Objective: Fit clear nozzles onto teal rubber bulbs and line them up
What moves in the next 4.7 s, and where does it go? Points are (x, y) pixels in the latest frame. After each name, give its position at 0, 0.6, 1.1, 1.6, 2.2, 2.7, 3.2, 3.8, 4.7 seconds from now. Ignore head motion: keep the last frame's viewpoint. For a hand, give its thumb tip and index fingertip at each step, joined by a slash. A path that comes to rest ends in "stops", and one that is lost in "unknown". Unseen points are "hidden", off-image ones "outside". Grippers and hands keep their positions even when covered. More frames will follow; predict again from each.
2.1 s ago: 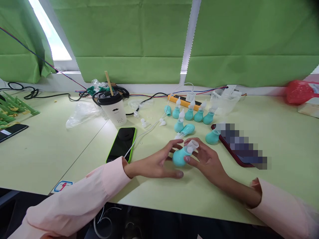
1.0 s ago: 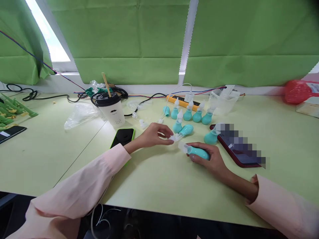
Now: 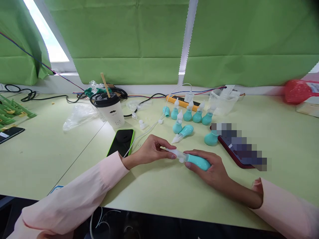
teal rubber bulb with clear nozzle: (194, 161) (194, 160) (189, 139) (197, 139) stops
teal rubber bulb with clear nozzle: (185, 132) (185, 132) hidden hidden (187, 129) (193, 126) stops
left hand: (176, 158)/(177, 151) (177, 159)/(179, 154) (194, 134)/(192, 130) (207, 138)/(207, 125) (182, 132)/(176, 137) (191, 111)/(194, 113) (187, 93)/(187, 93) (163, 112)/(167, 114) (161, 113)/(165, 115)
right hand: (186, 163)/(184, 155) (185, 163)/(181, 159) (200, 159)/(211, 154) (191, 163)/(189, 161) (189, 162)/(188, 164) stops

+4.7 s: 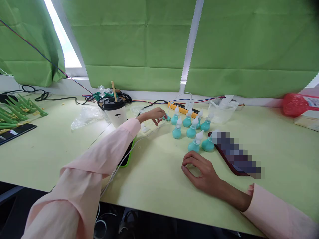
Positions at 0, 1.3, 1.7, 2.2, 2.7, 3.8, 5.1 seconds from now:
clear nozzle tip: (145, 129) hidden (139, 142) (165, 145) (163, 151) hidden hidden
left hand: (162, 118)/(166, 120) (185, 157)/(179, 153) (138, 147)/(139, 145) (177, 154)/(174, 155) (176, 157)/(176, 159) (173, 166)/(178, 155) (163, 119)/(163, 114)
right hand: (185, 167)/(184, 168) (183, 165)/(183, 161) (182, 165)/(181, 160) (184, 161)/(182, 151) (182, 162)/(183, 154) (181, 163)/(183, 157) (182, 166)/(182, 160)

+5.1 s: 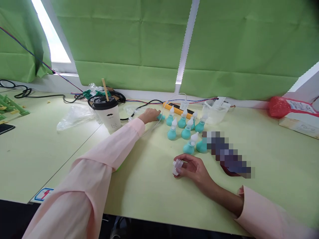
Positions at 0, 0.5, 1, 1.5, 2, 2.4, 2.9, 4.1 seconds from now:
teal rubber bulb: (160, 118) (159, 149) (163, 164) (163, 166) (163, 168) (164, 170) (166, 171) (188, 176)
left hand: (158, 120)/(158, 115) (158, 158)/(157, 143) (168, 171)/(166, 164) (169, 175)/(168, 171) (171, 177)/(175, 164) (170, 176)/(172, 164) (173, 182)/(172, 162) (174, 175)/(177, 161)
right hand: (177, 169)/(177, 163) (181, 168)/(184, 163) (180, 170)/(180, 158) (181, 174)/(179, 169) (180, 174)/(179, 166) (179, 179)/(178, 172) (179, 169)/(181, 170) (173, 177)/(171, 167)

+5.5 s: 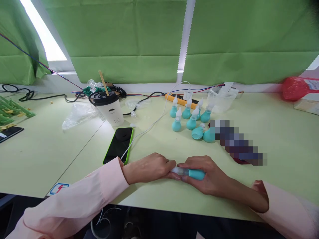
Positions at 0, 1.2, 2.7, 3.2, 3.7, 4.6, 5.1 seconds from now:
teal rubber bulb with clear nozzle: (198, 133) (198, 133) hidden (191, 138) (190, 131) (192, 130) (188, 133)
teal rubber bulb: (196, 175) (189, 160) (162, 120) (161, 120) (164, 121) stops
clear nozzle collar with white cap: (183, 172) (181, 156) hidden hidden hidden hidden hidden
clear nozzle tip: (175, 170) (177, 151) (163, 112) (162, 111) (164, 112) (163, 112) hidden
left hand: (178, 179)/(168, 171) (185, 160)/(180, 153) (165, 119)/(162, 115) (165, 119)/(164, 114) (178, 128)/(159, 109) (169, 119)/(163, 111) (168, 120)/(167, 106)
right hand: (182, 177)/(177, 170) (181, 160)/(178, 151) (186, 136)/(185, 131) (188, 137)/(189, 134) (190, 137)/(185, 138) (186, 133)/(196, 120) (187, 136)/(189, 129)

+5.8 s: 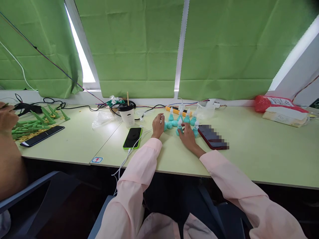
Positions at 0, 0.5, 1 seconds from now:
right hand: (180, 129)/(181, 125) (179, 130)/(182, 125) (196, 122)/(210, 114)

